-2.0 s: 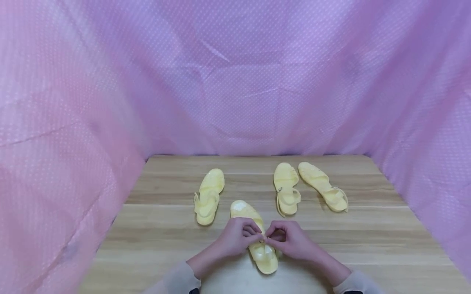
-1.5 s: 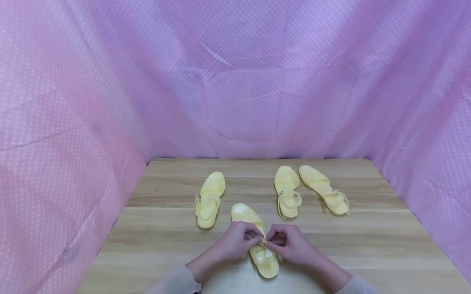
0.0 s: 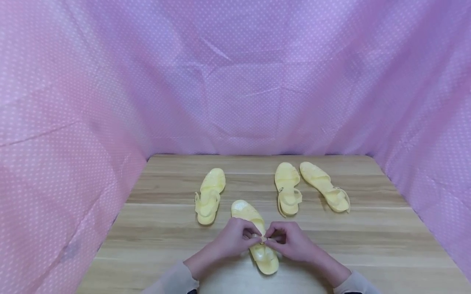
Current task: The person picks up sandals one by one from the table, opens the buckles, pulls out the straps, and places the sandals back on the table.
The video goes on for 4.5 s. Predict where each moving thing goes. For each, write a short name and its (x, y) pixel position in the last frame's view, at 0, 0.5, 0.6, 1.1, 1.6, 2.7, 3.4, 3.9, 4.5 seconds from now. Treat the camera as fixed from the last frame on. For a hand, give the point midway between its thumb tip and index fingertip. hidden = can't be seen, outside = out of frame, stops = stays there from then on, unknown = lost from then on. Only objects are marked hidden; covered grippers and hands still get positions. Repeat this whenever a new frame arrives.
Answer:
left hand: (261, 242) (261, 240) (261, 240) (262, 232) stops

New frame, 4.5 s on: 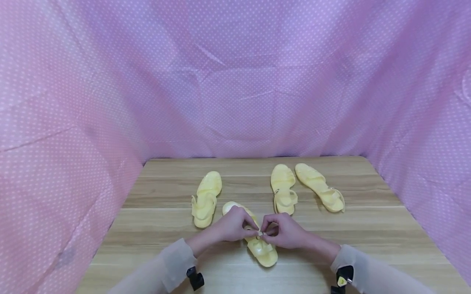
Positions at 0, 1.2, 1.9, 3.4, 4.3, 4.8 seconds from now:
right hand: (260, 239) (261, 238) (270, 220) (258, 236) stops

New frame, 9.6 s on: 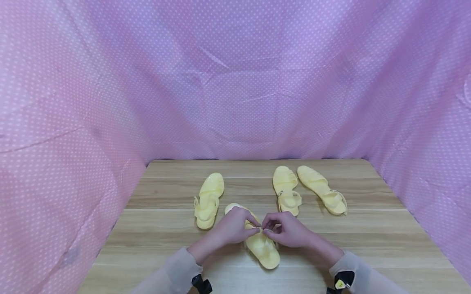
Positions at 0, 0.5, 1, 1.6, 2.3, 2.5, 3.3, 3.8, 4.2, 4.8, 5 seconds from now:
left hand: (258, 231) (256, 233) (257, 233) (259, 232) (258, 234) (258, 235) (260, 233) (260, 234) (257, 236) (244, 211) (247, 206)
right hand: (262, 235) (262, 235) (263, 235) (263, 235) (263, 236) (262, 236) (262, 236) (263, 236) (263, 235) (263, 257) (259, 256)

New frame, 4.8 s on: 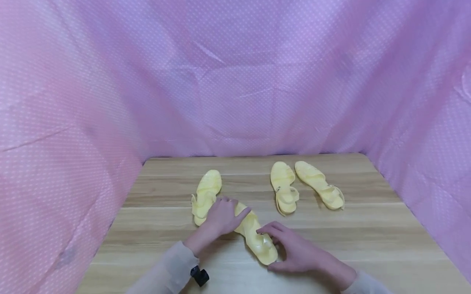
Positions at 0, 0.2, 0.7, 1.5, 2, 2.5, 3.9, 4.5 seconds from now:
yellow sandal: (251, 231) (249, 230) (241, 192) stops
yellow sandal: (283, 188) (283, 188) (283, 188) (283, 188) (283, 188) (277, 195) (271, 230) (272, 230)
left hand: (242, 208) (244, 202) (242, 170) (263, 162) (277, 167) (277, 178) (259, 237) (263, 240)
right hand: (261, 253) (256, 252) (241, 209) (263, 189) (280, 199) (272, 210) (262, 234) (265, 239)

